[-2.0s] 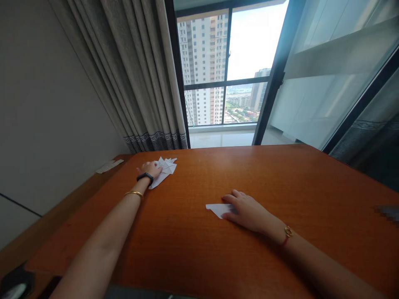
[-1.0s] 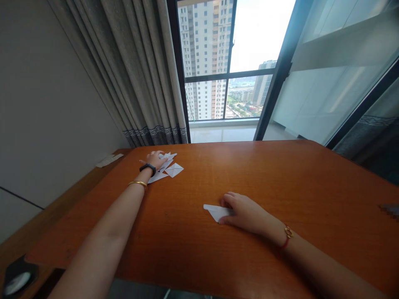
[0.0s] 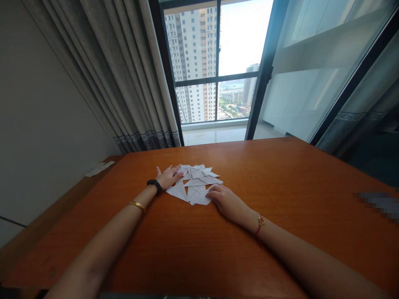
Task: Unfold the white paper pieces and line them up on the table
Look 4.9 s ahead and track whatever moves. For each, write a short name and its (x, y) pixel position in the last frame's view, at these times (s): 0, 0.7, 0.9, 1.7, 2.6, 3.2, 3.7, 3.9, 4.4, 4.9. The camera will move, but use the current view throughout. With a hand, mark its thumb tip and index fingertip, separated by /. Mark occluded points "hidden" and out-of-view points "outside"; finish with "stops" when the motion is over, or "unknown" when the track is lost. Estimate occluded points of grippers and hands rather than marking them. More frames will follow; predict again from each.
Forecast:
long white paper airplane: (177, 191) (182, 193) (182, 189) (174, 182) (177, 177) (200, 185) (205, 197) (207, 182) (186, 180) (170, 175)
long white paper airplane: hidden hidden hidden hidden (227, 175) (227, 175) (227, 175) (227, 175) (220, 172) (220, 173)
pointed white folded paper: (201, 199) (209, 193) (209, 193) (209, 193) (206, 199) (175, 198) stops
white origami butterfly: (180, 166) (229, 160) stops
left hand: (182, 173)/(180, 165) (192, 202)/(187, 179) (189, 196)/(186, 178) (178, 180)/(180, 174) (178, 179)/(179, 173) (205, 190)/(205, 182) (202, 200)/(202, 196) (204, 197)/(201, 186) (189, 183)/(189, 184) (173, 178)/(173, 178)
right hand: (213, 198)/(205, 200) (239, 173)/(234, 162) (231, 168)/(228, 167) (217, 187)/(212, 178) (215, 198)/(216, 191) (210, 187)/(207, 182) (217, 197)/(216, 198) (214, 193)/(214, 195) (227, 175)/(227, 177) (228, 175)/(225, 173)

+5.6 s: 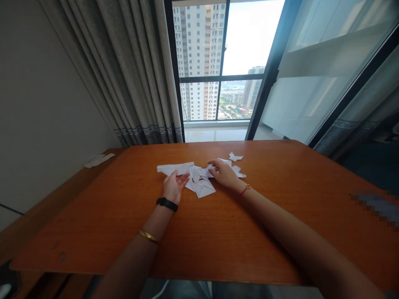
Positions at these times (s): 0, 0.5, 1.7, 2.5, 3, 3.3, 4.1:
long white paper airplane: (176, 169) (181, 171) (166, 167) (179, 170) (176, 170) (176, 170) (197, 176)
long white paper airplane: (239, 174) (239, 174) (239, 174) (239, 174) (239, 174) (238, 175) (199, 169)
white origami butterfly: hidden hidden hidden (235, 165) (231, 161) (214, 179) (214, 179)
left hand: (178, 172)/(178, 172) (183, 173)/(183, 174) (169, 169)/(171, 168) (181, 172)/(181, 172) (178, 171)/(179, 172) (178, 172)/(180, 172) (205, 178)/(207, 176)
right hand: (211, 172)/(208, 166) (221, 170)/(218, 170) (188, 194)/(191, 184) (234, 166)/(234, 163) (232, 154)/(234, 156) (229, 168)/(234, 166) (207, 176)/(207, 172)

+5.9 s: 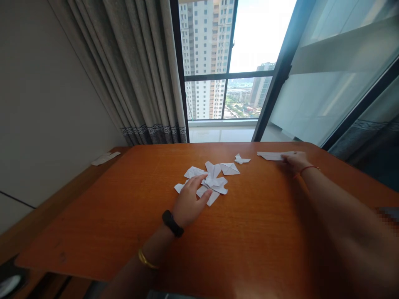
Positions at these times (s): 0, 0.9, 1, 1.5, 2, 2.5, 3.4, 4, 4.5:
white origami butterfly: (242, 159) (242, 159) (242, 159) (242, 159) (242, 159) (220, 163) (194, 181) (200, 186) (209, 188)
left hand: (209, 189)/(208, 175) (209, 192)/(210, 180) (210, 193)/(211, 180) (211, 195)/(213, 182) (211, 194)/(212, 181) (207, 187)/(207, 181) (189, 176)/(193, 172) (205, 181)/(204, 180) (208, 184)/(199, 179)

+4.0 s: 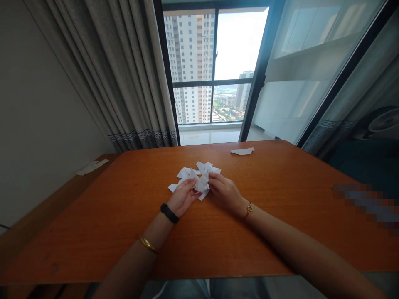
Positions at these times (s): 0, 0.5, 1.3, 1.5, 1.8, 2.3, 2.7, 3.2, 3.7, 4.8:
white origami butterfly: (192, 177) (199, 178) (199, 180) (199, 181) (199, 181) (187, 171) (169, 168) (181, 171) (208, 179) (208, 186)
white origami butterfly: (203, 182) (204, 178) (204, 181) (203, 182) (203, 181) (189, 171) (172, 168) (184, 170) (206, 178) (208, 185)
white origami butterfly: hidden hidden hidden hidden hidden (199, 181) (192, 177) (199, 163) (214, 172) (210, 184)
left hand: (197, 179)/(196, 178) (200, 181)/(192, 177) (203, 185)/(198, 182) (205, 187)/(200, 183) (204, 186)/(199, 182) (188, 173)/(185, 178) (172, 170)/(170, 175) (182, 170)/(179, 176) (204, 183)/(204, 182) (209, 195)/(204, 183)
right hand: (210, 183)/(204, 181) (203, 184)/(206, 186) (204, 183)/(208, 190) (205, 183)/(209, 190) (205, 182)/(209, 189) (204, 182)/(202, 184) (190, 177)/(195, 171) (202, 162)/(205, 162) (213, 181)/(215, 183) (211, 194)/(213, 196)

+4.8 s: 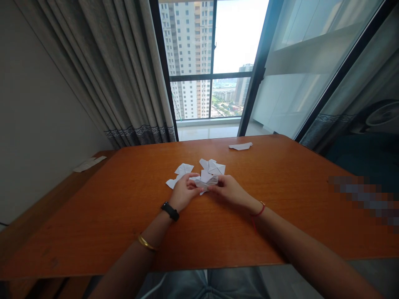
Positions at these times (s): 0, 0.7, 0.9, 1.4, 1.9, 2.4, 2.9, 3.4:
white origami butterfly: (205, 180) (208, 188) (209, 187) (210, 188) (207, 188) (206, 177) stops
white origami butterfly: (205, 180) (208, 188) (209, 187) (210, 188) (207, 188) (206, 177) stops
white origami butterfly: (208, 179) (208, 188) (209, 187) (210, 188) (207, 188) (207, 177) stops
left hand: (207, 190)/(201, 178) (209, 194)/(209, 187) (209, 193)/(211, 183) (207, 193)/(210, 191) (208, 193)/(206, 190) (210, 187)/(206, 187) (208, 185)/(202, 189) (208, 182)/(202, 186)
right hand: (209, 189)/(210, 190) (212, 192)/(210, 191) (210, 194)/(210, 193) (208, 193)/(209, 191) (209, 193)/(210, 191) (208, 185)/(213, 186) (208, 185)/(211, 184) (205, 180)/(211, 182)

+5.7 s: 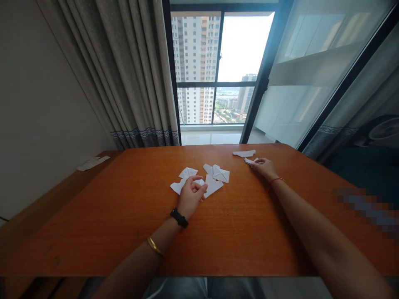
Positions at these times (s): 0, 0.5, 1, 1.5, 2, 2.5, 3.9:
white folded paper square: (199, 184) (199, 184) (199, 184) (199, 184) (199, 189) (215, 179) (171, 169)
white folded paper square: (221, 174) (220, 173) (232, 179) (199, 183) (176, 175) (193, 182) (171, 169)
left hand: (208, 184)/(202, 179) (205, 182)/(200, 179) (202, 179)/(197, 177) (192, 174)/(192, 173) (174, 172)/(172, 171) (193, 177)/(193, 174) (170, 171)/(168, 170)
right hand: (251, 164)/(255, 164) (221, 175)/(227, 168) (229, 183)/(233, 173) (207, 188)/(206, 173) (197, 197)/(197, 182) (212, 167)/(210, 163) (185, 176)/(191, 169)

